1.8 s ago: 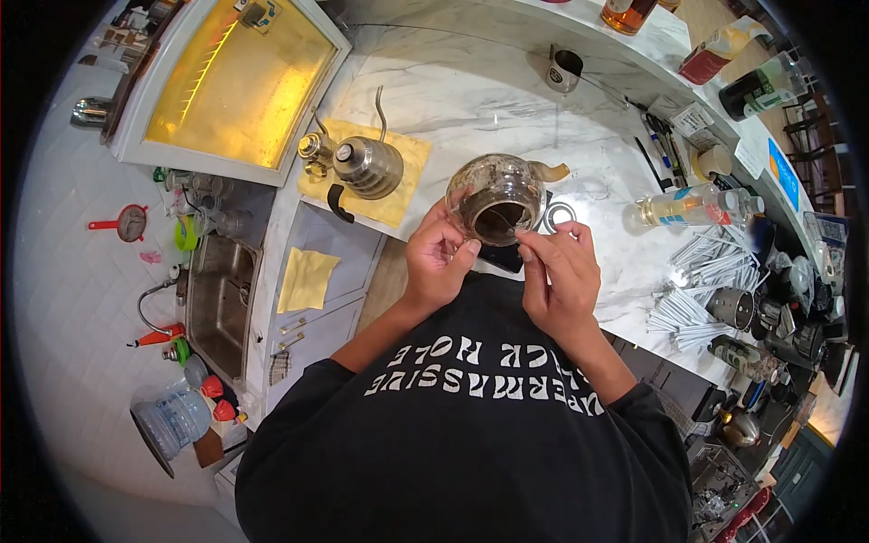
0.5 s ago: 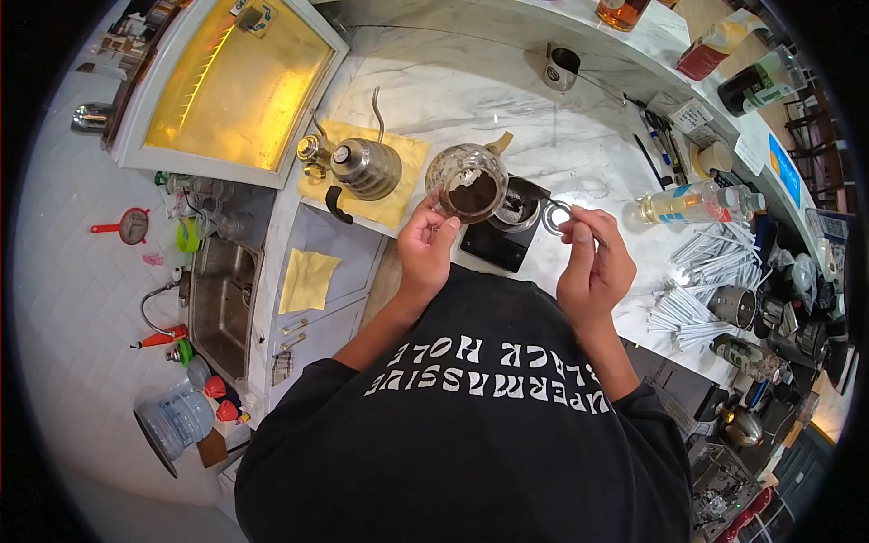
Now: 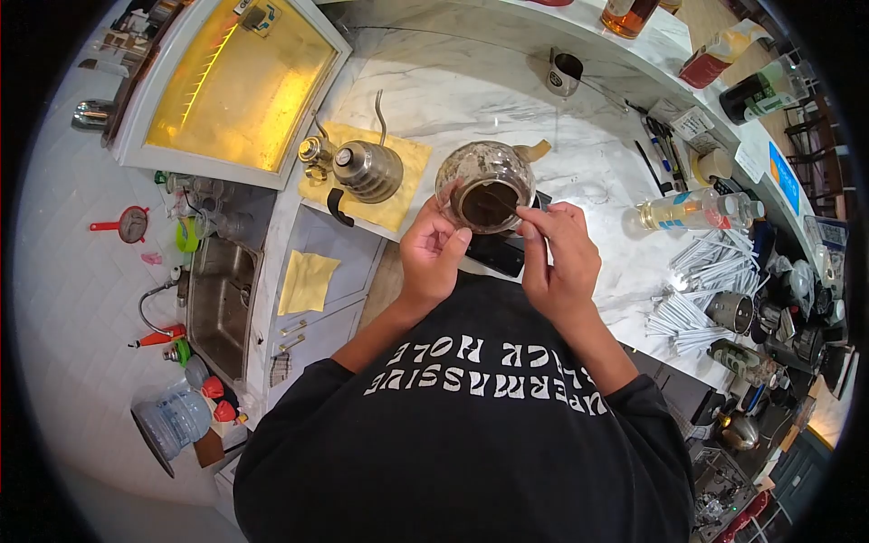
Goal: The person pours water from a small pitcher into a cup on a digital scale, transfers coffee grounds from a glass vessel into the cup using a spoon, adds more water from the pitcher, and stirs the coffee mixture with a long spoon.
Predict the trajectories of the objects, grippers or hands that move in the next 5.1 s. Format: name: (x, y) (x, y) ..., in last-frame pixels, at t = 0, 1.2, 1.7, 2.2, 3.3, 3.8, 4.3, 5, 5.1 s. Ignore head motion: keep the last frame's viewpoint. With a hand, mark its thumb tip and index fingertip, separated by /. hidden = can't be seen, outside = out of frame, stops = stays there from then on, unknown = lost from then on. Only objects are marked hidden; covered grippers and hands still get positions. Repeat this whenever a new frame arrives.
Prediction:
glass teapot with coffee grounds: (485, 186) (461, 176) (489, 189) (485, 183) (486, 185) (487, 196) (481, 197) (437, 178) (442, 173)
long metal spoon: (516, 213) (544, 219) (515, 222) (557, 213) (539, 199) (544, 199) (559, 197) (572, 202) (561, 193)
left hand: (466, 231)/(456, 238) (446, 215)/(443, 223) (469, 233)/(458, 238) (468, 226)/(458, 232) (470, 225)/(461, 230) (469, 234)/(461, 242) (462, 234)/(454, 243) (421, 205)/(420, 215) (426, 199)/(423, 209)
right hand: (525, 222)/(522, 208) (567, 225)/(566, 209) (524, 231)/(521, 216) (588, 227)/(581, 208) (547, 225)/(544, 210) (536, 241)/(533, 224) (570, 249)/(562, 226) (566, 235)/(565, 218) (560, 232)/(558, 213)

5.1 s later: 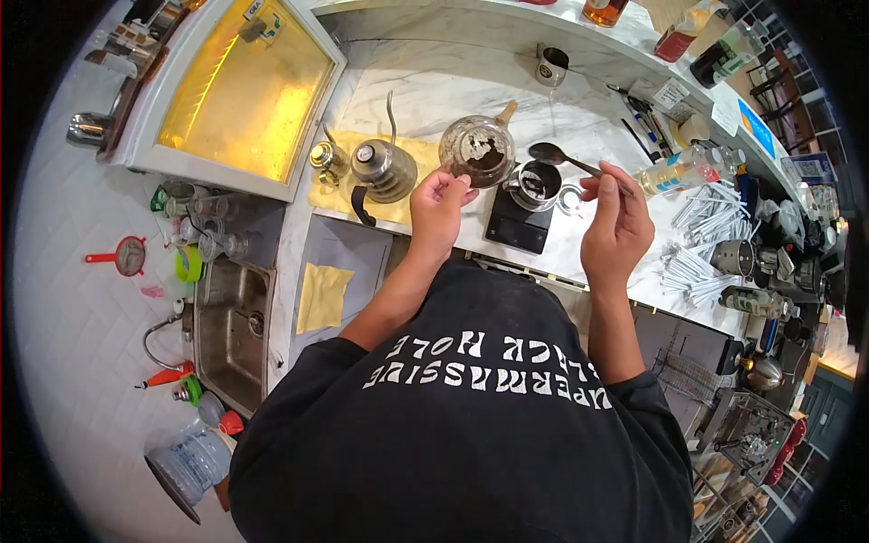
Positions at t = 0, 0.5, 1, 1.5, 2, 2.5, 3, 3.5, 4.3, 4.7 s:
glass teapot with coffee grounds: (477, 151) (489, 136) (480, 145) (478, 153) (480, 151) (479, 155) (479, 135) (483, 134) (517, 124) (513, 133)
long metal spoon: (577, 163) (525, 142) (492, 142) (492, 142) (492, 142) (492, 142) (492, 135) (498, 148) (540, 145) (598, 174)
steel coffee filter cup: (536, 183) (536, 183) (536, 183) (541, 183) (555, 167) (538, 182) (538, 174) stops
left hand: (464, 176)/(462, 186) (471, 154)/(467, 169) (467, 150)/(466, 160) (466, 152)/(463, 164) (465, 153)/(462, 165) (462, 154)/(458, 166) (451, 147)/(448, 158) (449, 156)/(443, 169) (479, 143)/(473, 154) (478, 148)/(472, 160)
right hand: (603, 177)/(597, 163) (527, 142)/(535, 127) (535, 198)/(572, 160) (524, 195)/(562, 152) (538, 180)/(582, 137) (524, 196)/(557, 156) (510, 164)/(549, 132) (502, 162)/(503, 145) (548, 155)/(551, 141) (620, 185)/(620, 170)

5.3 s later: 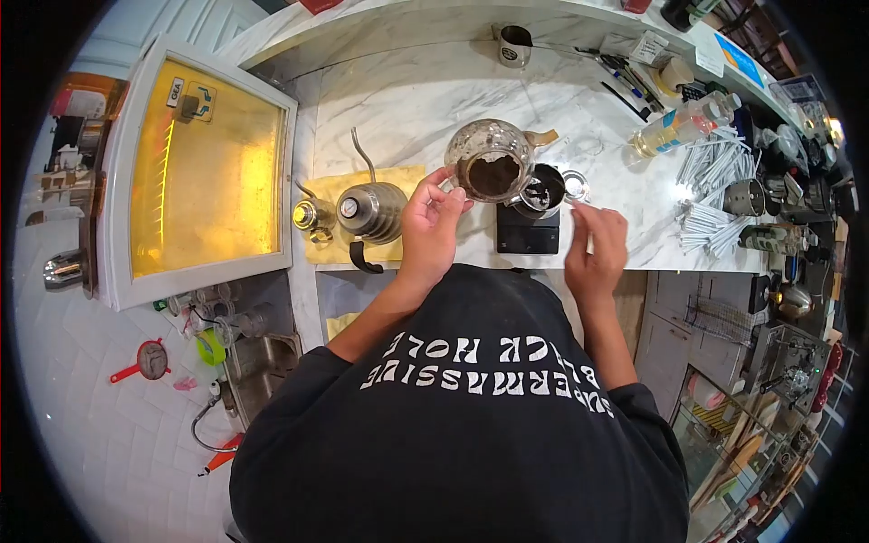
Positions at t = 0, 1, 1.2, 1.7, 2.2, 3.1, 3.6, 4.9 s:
glass teapot with coffee grounds: (489, 159) (500, 185) (502, 188) (482, 183) (483, 177) (501, 185) (485, 179) (505, 189)
long metal spoon: (565, 200) (522, 223) (527, 227) (608, 217) (571, 206) (547, 228) (608, 209) (548, 223)
left hand: (457, 190)/(454, 204) (462, 220)/(453, 229) (464, 224)/(454, 233) (446, 212)/(446, 225) (448, 208)/(447, 220) (460, 220)/(454, 228) (453, 208)/(450, 219) (469, 223)/(459, 230)
right hand: (582, 213)/(579, 202) (533, 241)/(531, 227) (538, 241)/(537, 228) (635, 239)/(631, 219) (586, 232)/(587, 217) (564, 239)/(560, 223) (623, 224)/(621, 208) (567, 234)/(559, 215)

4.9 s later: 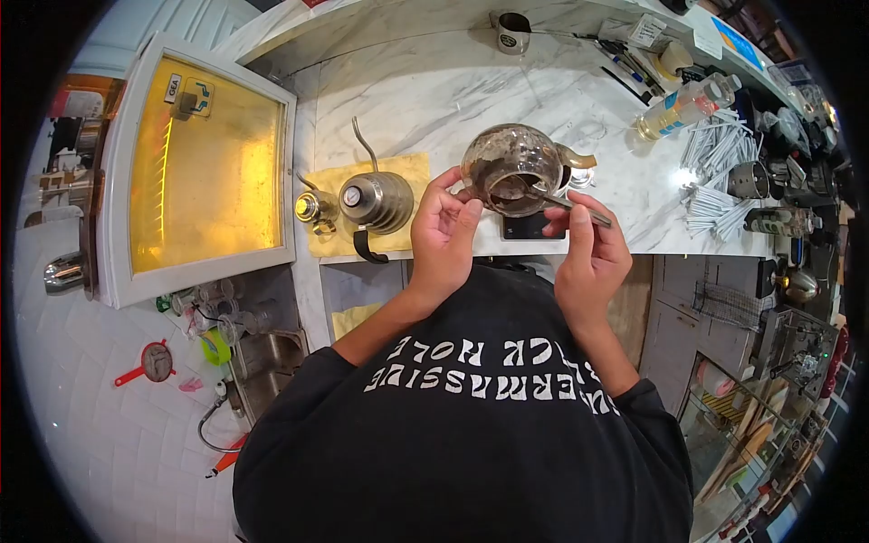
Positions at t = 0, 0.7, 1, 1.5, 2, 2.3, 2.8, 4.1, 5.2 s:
glass teapot with coffee grounds: (512, 168) (486, 154) (493, 154) (507, 161) (508, 161) (509, 157) (490, 154) (466, 127) (475, 116)
long metal spoon: (557, 201) (608, 183) (584, 182) (532, 203) (543, 195) (557, 187) (588, 173) (473, 124) (480, 102)
left hand: (476, 204)/(466, 211) (453, 184)/(453, 196) (459, 186)/(455, 196) (463, 195)/(459, 201) (477, 198)/(469, 206) (478, 195)/(470, 204) (458, 185)/(460, 198) (445, 142)/(445, 155) (464, 194)/(457, 194)
right hand: (578, 210)/(568, 192) (624, 194)/(618, 181) (598, 206)/(599, 190) (541, 217)/(540, 201) (562, 201)/(549, 190) (588, 192)/(571, 181) (609, 200)/(611, 184) (600, 188)/(630, 155) (641, 246)/(660, 216)

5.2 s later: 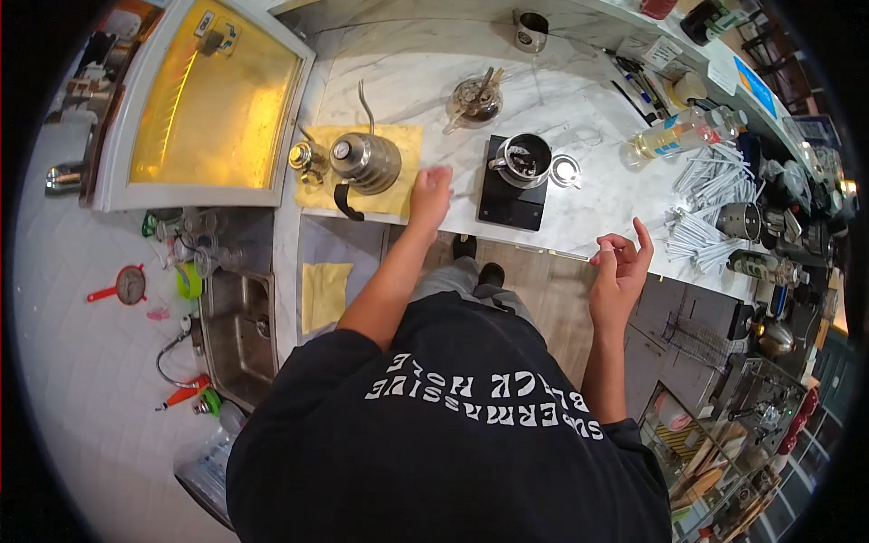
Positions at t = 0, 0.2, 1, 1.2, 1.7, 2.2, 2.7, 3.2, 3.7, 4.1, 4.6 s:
small steel gooseneck pitcher: (307, 157) (307, 157) (307, 157) (307, 157) (296, 160) (329, 184) (583, 198) (593, 180) (583, 163) (596, 165) (592, 156)
left hand: (448, 168)/(443, 169) (419, 251)/(419, 251) (285, 292)/(287, 286) (272, 289)/(276, 284) (262, 281)/(266, 275) (291, 261)/(292, 253) (390, 219)/(386, 208) (446, 192)/(440, 181) stops
right hand: (606, 242)/(632, 219) (581, 237)/(603, 212) (289, 175)/(305, 180) (299, 164)/(307, 176) (306, 164)/(303, 181) (355, 185)/(349, 206) (602, 207)/(611, 240) (601, 182)/(623, 205) (589, 167)/(615, 183) (600, 168)/(626, 185) (594, 162)/(624, 177)

